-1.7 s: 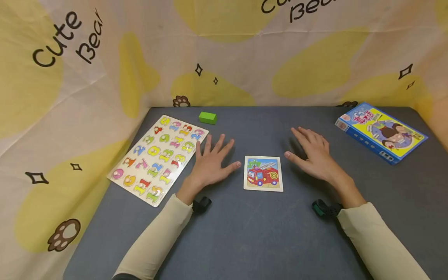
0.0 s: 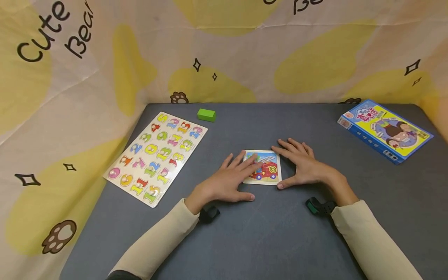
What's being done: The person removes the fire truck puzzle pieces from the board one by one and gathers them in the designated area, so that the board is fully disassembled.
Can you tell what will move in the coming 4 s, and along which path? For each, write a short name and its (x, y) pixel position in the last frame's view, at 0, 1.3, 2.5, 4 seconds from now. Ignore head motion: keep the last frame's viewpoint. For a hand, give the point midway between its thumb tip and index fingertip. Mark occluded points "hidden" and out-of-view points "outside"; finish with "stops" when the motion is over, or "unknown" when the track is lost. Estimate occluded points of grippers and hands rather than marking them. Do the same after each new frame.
right hand: (272, 166) (251, 158) stops

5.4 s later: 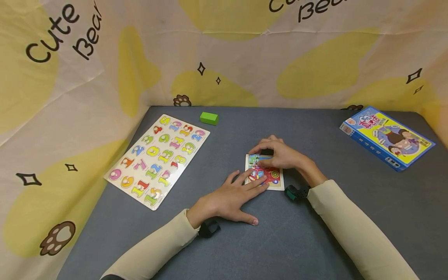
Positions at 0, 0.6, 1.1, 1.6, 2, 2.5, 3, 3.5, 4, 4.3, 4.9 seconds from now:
jigsaw corner piece with green tree and blue sky: (253, 159) (258, 145) (257, 136) (257, 136) (256, 134) (255, 126) (255, 124) stops
right hand: (251, 160) (256, 144) (255, 136) (255, 135) (257, 134) (256, 126) (256, 123) (257, 122) (264, 129) (266, 142) (262, 162)

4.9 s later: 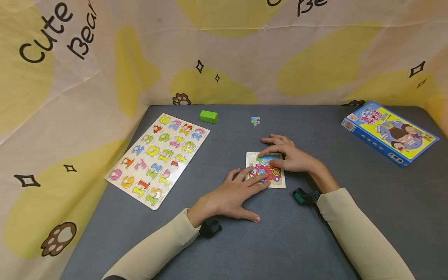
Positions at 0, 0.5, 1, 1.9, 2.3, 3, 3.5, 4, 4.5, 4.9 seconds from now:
blue and green jigsaw edge piece with two tabs: (265, 159) (264, 160) (264, 160) (264, 160) (264, 161) (264, 159) (264, 159) (267, 156) (272, 144) (274, 135)
right hand: (263, 160) (262, 160) (262, 160) (263, 160) (262, 161) (262, 161) (261, 161) (263, 157) (270, 145) (272, 135)

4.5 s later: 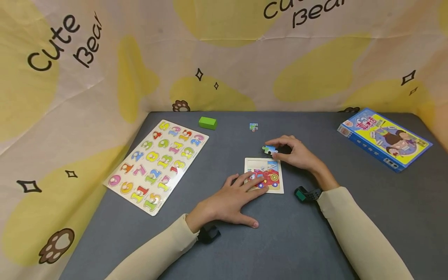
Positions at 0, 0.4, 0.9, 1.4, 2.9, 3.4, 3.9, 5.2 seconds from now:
blue and green jigsaw edge piece with two tabs: (270, 149) (272, 140) (271, 134) (270, 130) (269, 127) stops
right hand: (267, 150) (270, 140) (269, 133) (268, 129) (271, 126) (271, 126) (272, 124) (271, 155)

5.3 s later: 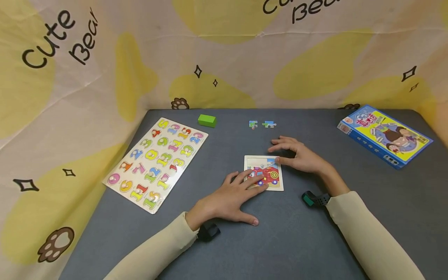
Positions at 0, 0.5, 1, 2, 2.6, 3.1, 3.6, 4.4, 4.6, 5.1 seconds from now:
blue jigsaw corner piece with ladder and red tab: (272, 163) (274, 163) (274, 164) (274, 164) (273, 162) (274, 162) (274, 162) (276, 155) (278, 152) (283, 142)
right hand: (270, 156) (268, 167) (268, 168) (268, 169) (269, 165) (270, 164) (270, 163) (272, 155) (275, 152) (280, 142)

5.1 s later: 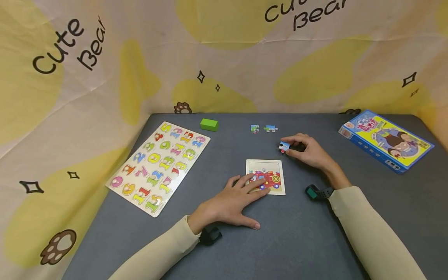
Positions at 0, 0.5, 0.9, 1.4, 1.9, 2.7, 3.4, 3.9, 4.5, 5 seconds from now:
blue jigsaw corner piece with ladder and red tab: (284, 146) (287, 140) (287, 135) (288, 131) stops
right hand: (281, 146) (284, 140) (286, 135) (287, 131) (287, 128) (285, 129) (287, 128) (288, 132) (289, 140) (288, 140)

